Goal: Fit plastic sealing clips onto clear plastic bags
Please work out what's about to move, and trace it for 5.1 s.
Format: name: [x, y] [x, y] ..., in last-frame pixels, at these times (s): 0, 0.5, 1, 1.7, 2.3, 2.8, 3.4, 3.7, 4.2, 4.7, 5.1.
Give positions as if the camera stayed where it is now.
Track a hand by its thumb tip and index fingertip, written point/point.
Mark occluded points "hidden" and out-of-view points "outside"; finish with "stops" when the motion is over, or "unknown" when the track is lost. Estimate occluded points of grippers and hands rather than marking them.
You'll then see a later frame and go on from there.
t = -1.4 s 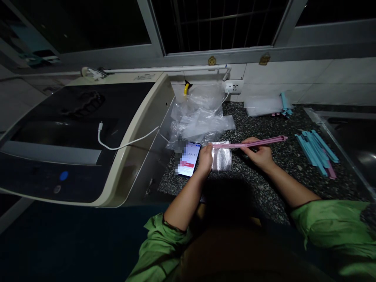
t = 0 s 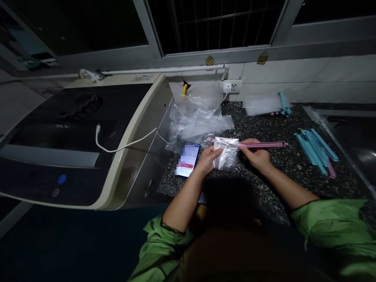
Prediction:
pink sealing clip: [250, 145] [246, 149] [245, 149] [244, 148] [242, 147] [240, 147] [236, 145] [234, 146] [228, 146] stops
left hand: [224, 149]/[223, 148] [224, 149]/[222, 149] [222, 149]/[222, 150] [221, 147]/[220, 150] [220, 146]/[219, 150] [221, 146]/[220, 151] [222, 146]/[221, 152] [223, 147]/[221, 152] [220, 147]/[220, 152] stops
right hand: [238, 145]/[240, 145] [238, 149]/[240, 148] [235, 150]/[237, 149] [236, 150]/[237, 148] [239, 149]/[241, 146] [239, 149]/[241, 149] [238, 150]/[237, 148] [237, 151]/[236, 148] [235, 151]/[233, 149] stops

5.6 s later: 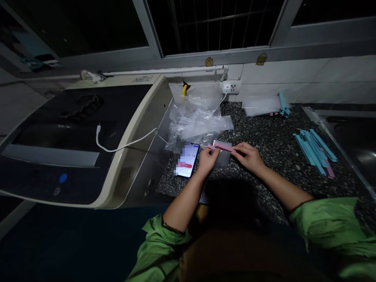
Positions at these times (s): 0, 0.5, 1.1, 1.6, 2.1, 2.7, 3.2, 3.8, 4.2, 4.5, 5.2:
pink sealing clip: [223, 148] [223, 149] [223, 149] [223, 149] [227, 151] [227, 153] [227, 153] [226, 152] [227, 153] [231, 148] [237, 140]
small clear plastic bag: [222, 154] [222, 155] [222, 156] [222, 158] [225, 159] [225, 164] [225, 164] [225, 164] [225, 164] [228, 158] [233, 151]
left hand: [218, 149]/[219, 152] [220, 150]/[220, 154] [221, 150]/[221, 151] [219, 146]/[218, 151] [223, 148]/[222, 151] [222, 151]/[221, 152] [222, 151]/[220, 154] [222, 151]/[219, 155] [222, 150]/[220, 153] [225, 151]/[222, 153] [226, 153]/[222, 159]
right hand: [231, 152]/[229, 149] [232, 152]/[229, 150] [231, 154]/[228, 152] [232, 154]/[229, 152] [230, 154]/[230, 148] [230, 157]/[229, 156] [230, 157]/[229, 156] [229, 157]/[229, 157] [230, 157]/[229, 156] [233, 152]/[233, 152] [239, 145]/[239, 146]

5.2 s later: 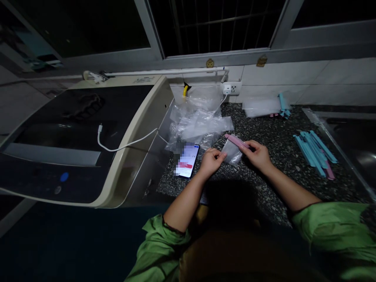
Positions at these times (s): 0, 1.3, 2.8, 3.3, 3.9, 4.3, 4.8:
pink sealing clip: [237, 141] [230, 152] [227, 146] [227, 147] [230, 142] [237, 137] [263, 122]
small clear plastic bag: [233, 152] [229, 158] [226, 154] [227, 153] [227, 151] [233, 146] [256, 129]
left hand: [226, 153]/[222, 160] [228, 153]/[224, 156] [221, 147]/[218, 151] [223, 148]/[221, 151] [226, 152]/[224, 156] [231, 150]/[231, 147] [257, 132]/[253, 126]
right hand: [239, 146]/[239, 147] [232, 156]/[232, 152] [230, 158]/[233, 160] [237, 151]/[236, 144] [239, 147]/[239, 146] [246, 142]/[246, 142] [270, 129]/[272, 129]

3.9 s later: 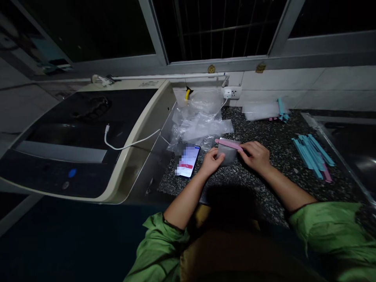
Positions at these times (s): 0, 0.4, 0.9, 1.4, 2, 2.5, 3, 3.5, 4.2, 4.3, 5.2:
pink sealing clip: [229, 144] [236, 139] [262, 125] [274, 110] [275, 104] [273, 105] stops
small clear plastic bag: [227, 153] [233, 148] [256, 132] [266, 116] [265, 110] [260, 110] stops
small clear plastic bag: hidden hidden hidden hidden hidden hidden hidden [203, 125] [200, 124] [200, 125] [231, 141]
left hand: [226, 154]/[224, 157] [231, 152]/[231, 149] [256, 135]/[252, 129] unknown
right hand: [238, 149]/[238, 147] [245, 144]/[245, 144] [269, 132]/[270, 132] [278, 116]/[282, 117] [274, 110]/[280, 111] [266, 112]/[272, 113] [221, 125]/[221, 126] [209, 122]/[210, 118] [209, 123]/[209, 124] [210, 123]/[209, 124] [239, 138]/[241, 139]

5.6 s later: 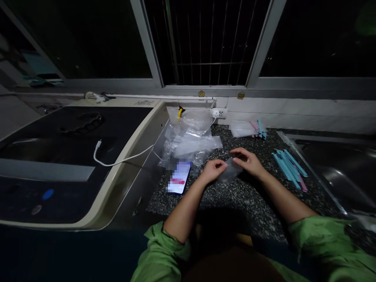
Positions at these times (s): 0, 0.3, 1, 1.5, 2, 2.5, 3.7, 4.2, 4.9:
small clear plastic bag: [230, 170] [234, 172] [232, 168] [230, 169] [224, 164] [218, 160] [229, 165] [224, 161] [220, 161]
left hand: [228, 165]/[227, 168] [230, 169]/[230, 172] [232, 168]/[229, 173] [230, 163]/[227, 165] [222, 157]/[220, 159] [214, 152]/[212, 152] [229, 164]/[226, 167] [223, 158]/[221, 158] [220, 157]/[216, 161]
right hand: [233, 158]/[231, 155] [235, 156]/[236, 158] [234, 158]/[233, 156] [231, 163]/[233, 164] [228, 166]/[228, 167] [223, 172]/[224, 172] [233, 159]/[234, 160] [225, 169]/[225, 169] [306, 170]/[304, 171]

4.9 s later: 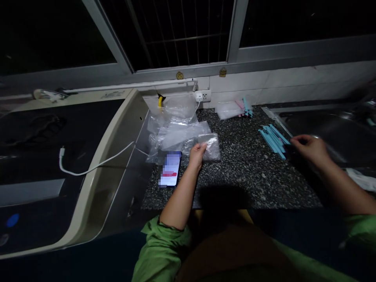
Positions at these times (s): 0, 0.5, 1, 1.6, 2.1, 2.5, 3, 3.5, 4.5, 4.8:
small clear plastic bag: [209, 146] [207, 147] [207, 147] [208, 148] [210, 150] [210, 151] [212, 157] stops
pink sealing clip: [287, 151] [289, 151] [285, 147] [285, 137] [236, 135] [216, 140] [211, 145] stops
left hand: [208, 142]/[205, 147] [207, 143]/[204, 146] [204, 143]/[204, 145] [205, 142]/[205, 144] [208, 145]/[207, 146] [209, 146]/[208, 144] [213, 151]/[212, 148] [213, 152]/[211, 149] [203, 139]/[208, 145] [203, 140]/[207, 147]
right hand: [289, 141]/[288, 141] [285, 154]/[291, 155] [284, 153]/[289, 157] [287, 145]/[293, 145] [243, 140]/[245, 140] [224, 143]/[224, 143] [220, 148]/[219, 147] stops

